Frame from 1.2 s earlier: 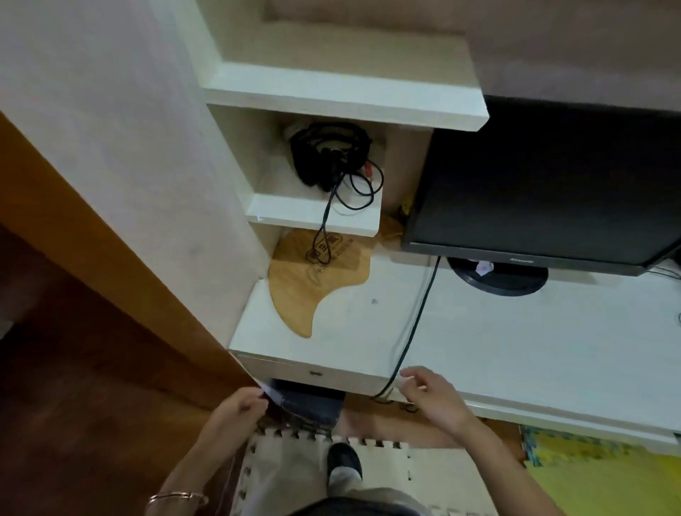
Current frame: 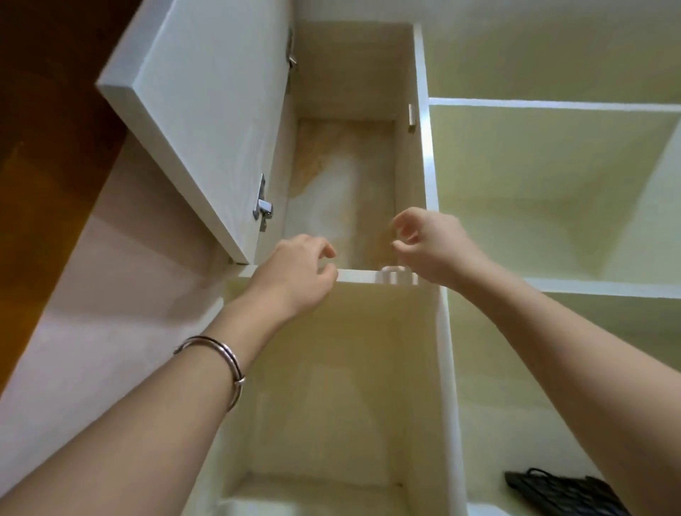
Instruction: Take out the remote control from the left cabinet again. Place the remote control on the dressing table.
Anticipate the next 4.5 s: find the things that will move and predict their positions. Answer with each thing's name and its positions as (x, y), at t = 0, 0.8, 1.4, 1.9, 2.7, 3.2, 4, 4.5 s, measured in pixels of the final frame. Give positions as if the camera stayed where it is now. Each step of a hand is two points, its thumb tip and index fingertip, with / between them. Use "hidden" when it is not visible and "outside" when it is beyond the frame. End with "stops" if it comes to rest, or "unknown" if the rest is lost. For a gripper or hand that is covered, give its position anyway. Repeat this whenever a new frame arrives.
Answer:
slim black remote control: hidden hidden hidden hidden (299, 213) outside hidden hidden
red and white remote control: hidden hidden (385, 229) (386, 224) (390, 215) outside hidden hidden
left hand: (330, 258)/(333, 250) (320, 258)/(308, 282) (330, 255)/(327, 267) (296, 273)/(281, 278) (314, 195)/(305, 226) outside unknown
right hand: (393, 236)/(389, 223) (369, 268)/(380, 276) (353, 213)/(373, 228) (373, 190)/(373, 203) (365, 206)/(382, 203) outside/(500, 459) unknown

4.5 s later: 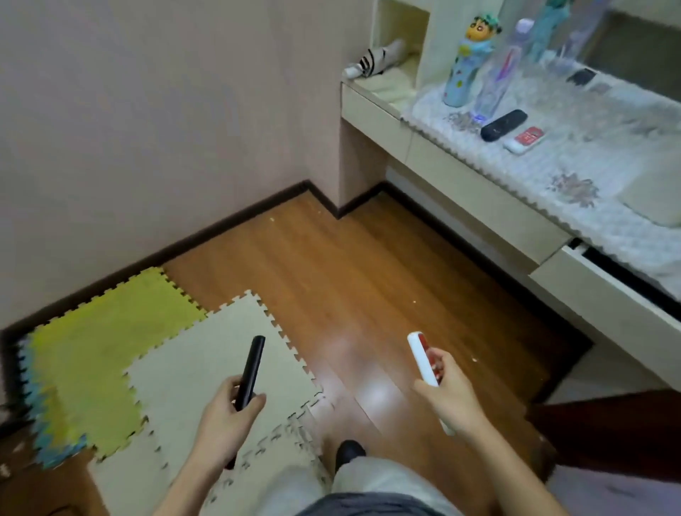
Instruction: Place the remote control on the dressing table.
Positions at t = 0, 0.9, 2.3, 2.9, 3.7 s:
slim black remote control: (246, 392) (377, 178) (552, 146) (544, 154) (546, 148)
red and white remote control: (430, 375) (496, 250) (582, 167) (572, 163) (571, 161)
left hand: (262, 392)/(254, 378) (384, 184)/(382, 180) (559, 150)/(551, 141) (554, 153)/(545, 148) (546, 150)/(538, 147)
right hand: (409, 381)/(422, 348) (479, 244)/(501, 241) (570, 159)/(596, 166) (563, 153)/(592, 162) (560, 161)/(580, 162)

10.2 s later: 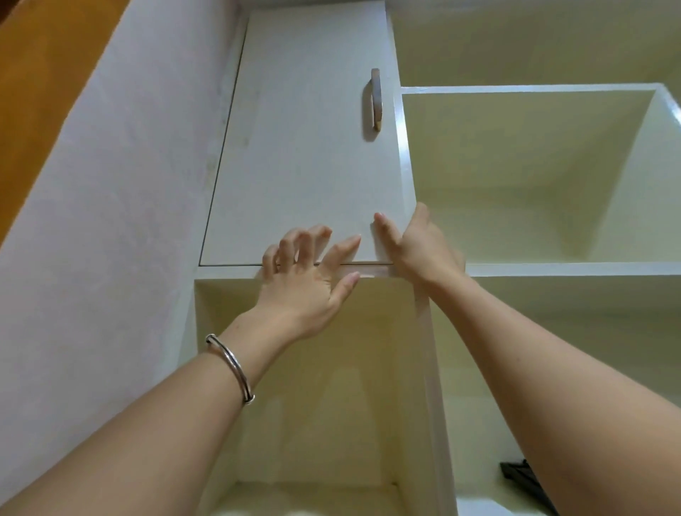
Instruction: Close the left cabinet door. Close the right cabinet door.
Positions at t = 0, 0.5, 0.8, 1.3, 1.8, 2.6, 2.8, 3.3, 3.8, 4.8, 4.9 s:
white cabinet door with metal handle: (309, 138) (311, 140) outside stops
left hand: (356, 268)/(357, 230) (308, 296)/(316, 242) (341, 371)/(352, 365) unknown
right hand: (380, 210)/(408, 215) (386, 222)/(410, 218) (461, 322)/(458, 290) unknown

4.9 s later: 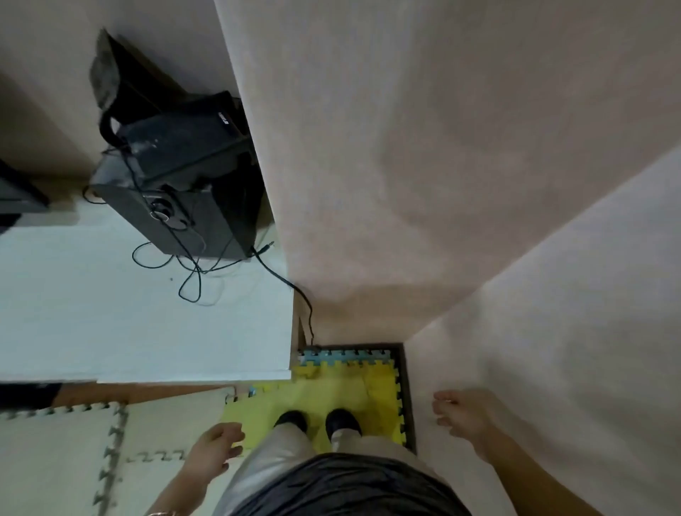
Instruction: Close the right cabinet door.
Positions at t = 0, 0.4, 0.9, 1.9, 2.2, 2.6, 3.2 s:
left hand: (237, 427)/(244, 430) (230, 415)/(237, 410) unknown
right hand: (435, 405)/(431, 401) (408, 349)/(402, 342) unknown

